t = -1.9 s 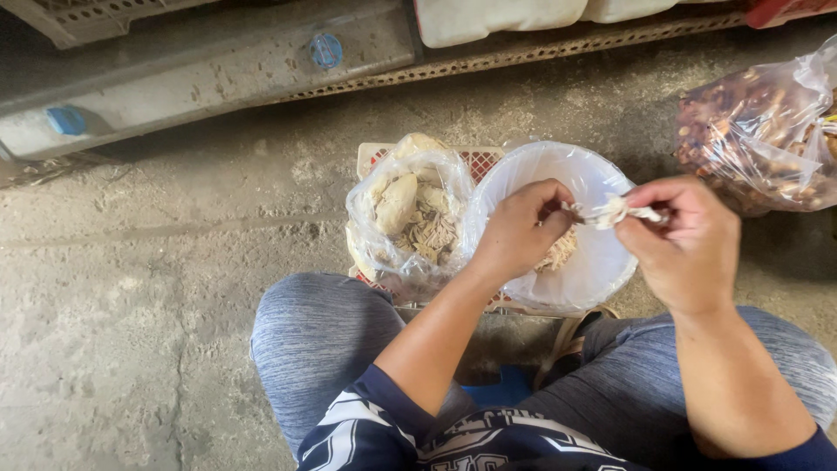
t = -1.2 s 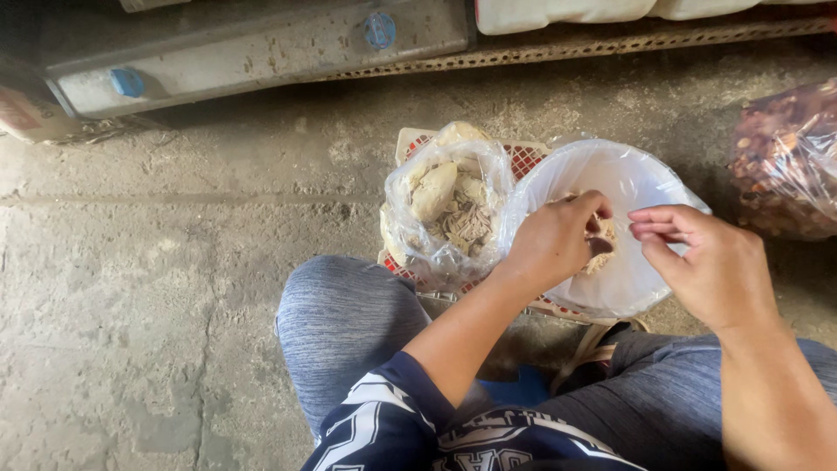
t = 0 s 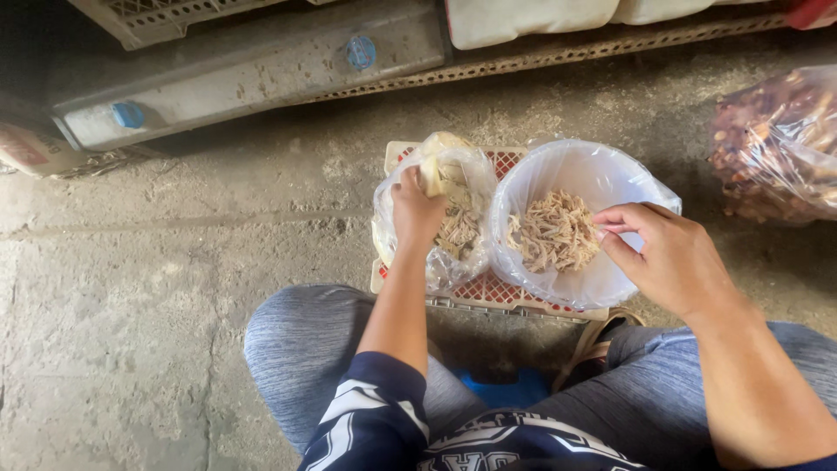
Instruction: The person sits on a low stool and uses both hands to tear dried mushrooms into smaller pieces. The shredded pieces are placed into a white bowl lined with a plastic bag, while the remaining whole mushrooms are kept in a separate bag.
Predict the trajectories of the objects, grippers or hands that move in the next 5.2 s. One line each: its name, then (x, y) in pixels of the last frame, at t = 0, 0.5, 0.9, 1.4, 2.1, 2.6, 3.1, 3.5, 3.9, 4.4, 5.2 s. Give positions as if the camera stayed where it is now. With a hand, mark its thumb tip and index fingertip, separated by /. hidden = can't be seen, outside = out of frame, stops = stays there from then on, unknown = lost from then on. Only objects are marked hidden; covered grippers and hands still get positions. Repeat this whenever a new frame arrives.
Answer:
large pale beige mushroom piece: (429, 178) (538, 191) (591, 225) (607, 211) (652, 190) (622, 211) (588, 197) (587, 206) (605, 223) (576, 208) (570, 207)
torn beige mushroom half: hidden hidden hidden hidden (505, 180) (453, 181) (450, 194) stops
left hand: (442, 189)/(415, 163) (515, 207)/(527, 186) (566, 245)/(565, 215) (574, 219)/(573, 200) (497, 168)/(491, 150) (461, 191)/(437, 172) (582, 224)/(578, 188) (579, 227)/(574, 193) (586, 246)/(600, 197) (594, 228)/(574, 193) (583, 225)/(566, 193)
right hand: (603, 236)/(599, 217) (592, 238)/(604, 183) (581, 240)/(594, 208) (595, 217)/(603, 194) (684, 178)/(688, 173) (641, 206)/(631, 193) (603, 228)/(615, 206) (605, 237)/(609, 212) (620, 224)/(619, 210) (610, 237)/(613, 221) (611, 233)/(613, 217)

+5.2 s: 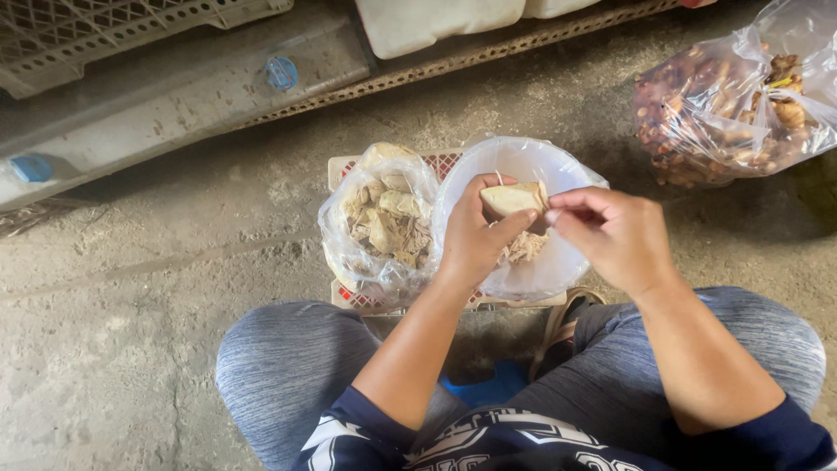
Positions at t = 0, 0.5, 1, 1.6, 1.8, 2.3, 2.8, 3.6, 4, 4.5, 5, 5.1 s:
left hand: (530, 215)/(511, 186) (533, 217)/(520, 192) (540, 219)/(526, 203) (527, 215)/(521, 212) (533, 214)/(521, 215) (513, 214)/(504, 217) (532, 218)/(525, 218) (539, 220)/(528, 214) (538, 223)/(528, 218) (522, 214)/(513, 212) (533, 217)/(525, 219) (533, 218)/(524, 212)
right hand: (558, 218)/(557, 202) (561, 217)/(556, 210) (560, 220)/(558, 212) (563, 217)/(559, 207) (551, 220)/(550, 213) (573, 216)/(567, 210) (550, 226)/(550, 218) (550, 233)/(553, 223) (562, 220)/(559, 219) (611, 192)/(608, 189) (551, 214)/(549, 206) (554, 219)/(550, 210)

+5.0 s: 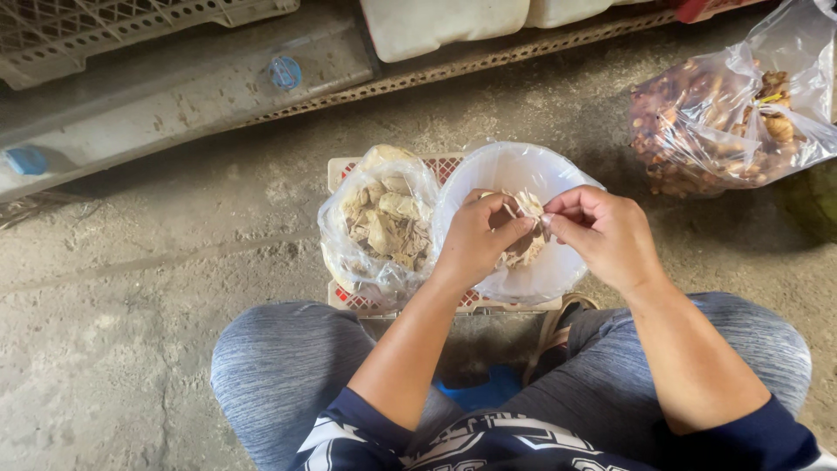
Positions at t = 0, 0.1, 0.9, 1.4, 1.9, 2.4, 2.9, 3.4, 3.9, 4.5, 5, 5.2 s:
large pale beige mushroom piece: (518, 207) (517, 207) (502, 206) (506, 206) (515, 204) (520, 213) (525, 210) (524, 216) (520, 212) (516, 221) (517, 218) (501, 215)
left hand: (530, 222)/(523, 224) (531, 223)/(521, 217) (519, 228)/(511, 222) (516, 226)/(501, 182) (517, 224)/(514, 194) (536, 229)/(529, 206) (526, 220)/(524, 210) (536, 228)/(534, 214) (528, 228)/(524, 205) (526, 228)/(525, 226) (529, 225)/(529, 219) (511, 221)/(515, 217)
right hand: (549, 220)/(546, 212) (551, 224)/(547, 216) (569, 224)/(567, 217) (529, 232)/(540, 205) (548, 221)/(546, 203) (567, 219)/(563, 203) (555, 219)/(554, 205) (547, 228)/(544, 215) (563, 214)/(557, 207) (545, 235)/(551, 225) (541, 239)/(548, 226) (574, 220)/(583, 204)

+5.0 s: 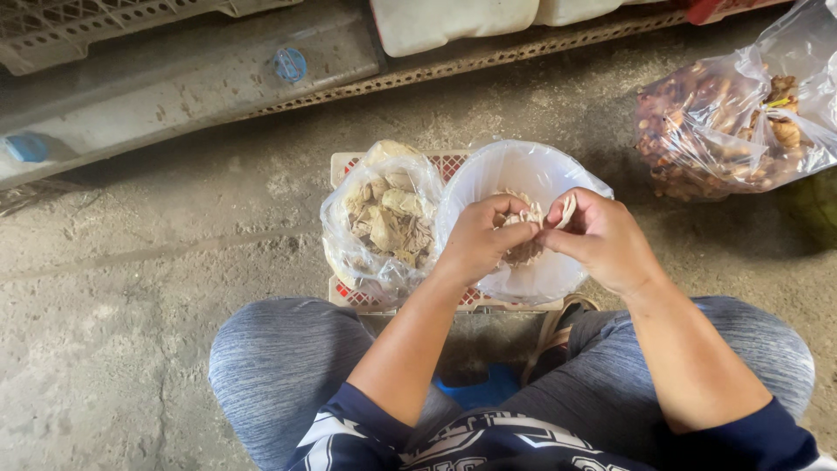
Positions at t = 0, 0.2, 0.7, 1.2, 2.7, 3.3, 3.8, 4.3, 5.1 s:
large pale beige mushroom piece: (521, 217) (504, 214) (519, 218) (507, 210) (507, 214) (511, 217) (525, 216) stops
left hand: (532, 224)/(532, 218) (514, 220)/(518, 217) (520, 232)/(528, 203) (521, 219)/(517, 196) (521, 221)/(521, 208) (526, 222)/(526, 214) (527, 227)/(530, 219) (535, 234)/(538, 213) (531, 219)/(531, 206)
right hand: (544, 239)/(551, 226) (577, 221)/(587, 205) (537, 236)/(542, 225) (584, 209)/(581, 206) (564, 218)/(563, 219) (561, 219)/(561, 208) (546, 234)/(546, 215) (544, 236)/(553, 222) (561, 224)/(557, 216)

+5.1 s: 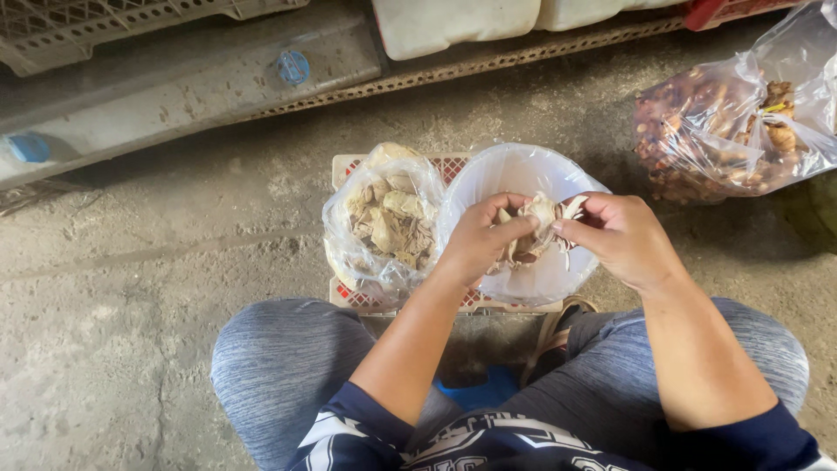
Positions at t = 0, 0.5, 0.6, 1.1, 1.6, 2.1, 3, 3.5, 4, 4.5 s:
large pale beige mushroom piece: (526, 220) (509, 213) (514, 218) (516, 223) (518, 221) (505, 215) (497, 212) (505, 219) (510, 219) (510, 223)
left hand: (531, 221)/(531, 208) (529, 225)/(522, 204) (532, 235)/(527, 212) (535, 242)/(522, 220) (534, 239)/(523, 225) (519, 226)/(516, 208) (517, 217)/(511, 205) (529, 227)/(525, 217) (533, 230)/(530, 214) (529, 233)/(531, 221)
right hand: (560, 226)/(556, 218) (568, 214)/(565, 201) (554, 224)/(557, 211) (567, 220)/(565, 212) (534, 242)/(542, 227) (557, 220)/(553, 212) (572, 211)/(566, 190) (551, 222)/(545, 213) (543, 235)/(545, 220) (574, 209)/(571, 200)

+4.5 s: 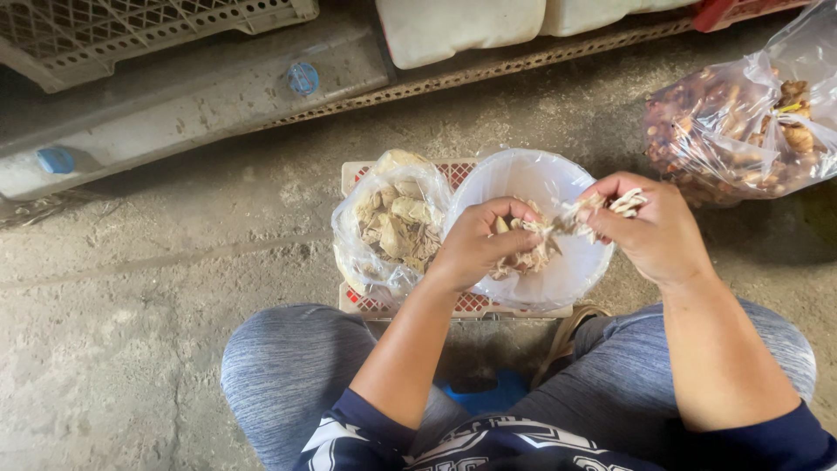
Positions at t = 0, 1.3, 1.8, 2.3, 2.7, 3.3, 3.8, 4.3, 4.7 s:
large pale beige mushroom piece: (518, 228) (520, 226) (527, 218) (533, 225) (502, 217) (514, 225) (525, 224) (538, 223) (529, 210)
left hand: (537, 237)/(539, 226) (545, 235)/(541, 226) (549, 225)/(545, 222) (555, 234)/(548, 233) (525, 222)/(518, 217) (519, 233)/(531, 208) (509, 234)/(525, 192) (544, 229)/(543, 222) (541, 221)/(535, 213)
right hand: (582, 213)/(579, 204) (552, 247)/(556, 229) (591, 220)/(595, 207) (570, 239)/(570, 220) (576, 223)/(583, 215) (559, 232)/(556, 217) (545, 239)/(542, 221) (559, 232)/(559, 225) (583, 217)/(576, 209)

